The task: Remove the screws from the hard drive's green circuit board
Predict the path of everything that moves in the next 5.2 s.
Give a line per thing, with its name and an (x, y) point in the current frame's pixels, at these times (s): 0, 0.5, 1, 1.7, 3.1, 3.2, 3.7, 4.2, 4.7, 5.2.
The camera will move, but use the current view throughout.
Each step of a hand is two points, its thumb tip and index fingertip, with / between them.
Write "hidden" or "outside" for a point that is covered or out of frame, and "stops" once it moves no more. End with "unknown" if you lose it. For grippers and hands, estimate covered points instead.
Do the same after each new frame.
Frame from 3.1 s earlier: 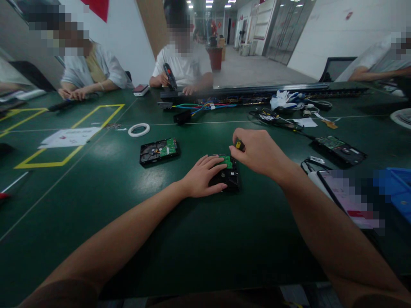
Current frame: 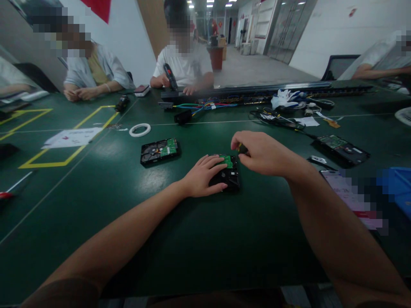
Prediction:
right hand: (243, 154)/(234, 151) (238, 149)/(235, 146) (238, 147)/(239, 144) (235, 147)/(238, 144) (235, 149)/(237, 142) (234, 146)/(237, 143) (237, 150)/(232, 140) (239, 152)/(232, 146) stops

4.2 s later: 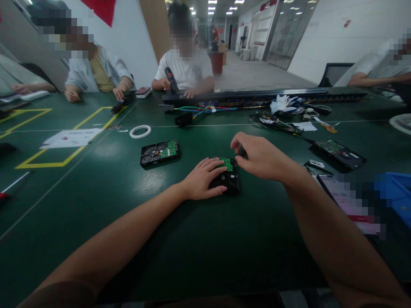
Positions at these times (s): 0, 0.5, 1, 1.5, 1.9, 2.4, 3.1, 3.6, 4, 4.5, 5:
right hand: (239, 156)/(233, 150) (242, 156)/(235, 151) (241, 158)/(233, 152) (239, 155)/(233, 150) (242, 158)/(232, 155) (235, 151)/(239, 146) (241, 155)/(236, 152) (238, 150)/(239, 147) (241, 156)/(234, 152) (238, 148)/(242, 149) (238, 152)/(239, 147)

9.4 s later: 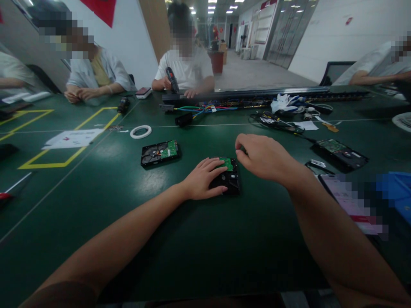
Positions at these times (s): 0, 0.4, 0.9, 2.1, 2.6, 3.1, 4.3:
right hand: (239, 150)/(237, 150) (240, 149)/(237, 148) (237, 148)/(241, 147) (245, 156)/(237, 154) (241, 151)/(236, 149) (241, 149)/(240, 150) (242, 153)/(240, 153)

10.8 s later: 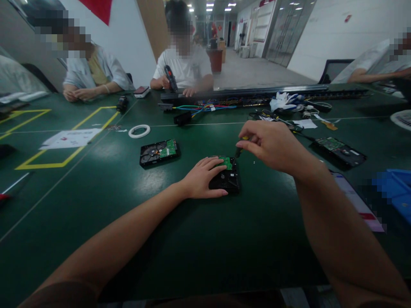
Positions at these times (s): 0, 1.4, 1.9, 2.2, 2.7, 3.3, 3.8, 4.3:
right hand: (239, 143)/(239, 142) (240, 141)/(238, 140) (240, 142)/(241, 141) (247, 143)/(232, 145) (235, 142)/(247, 142) (248, 144)/(235, 144) (233, 141)/(246, 140) (235, 144)/(238, 141)

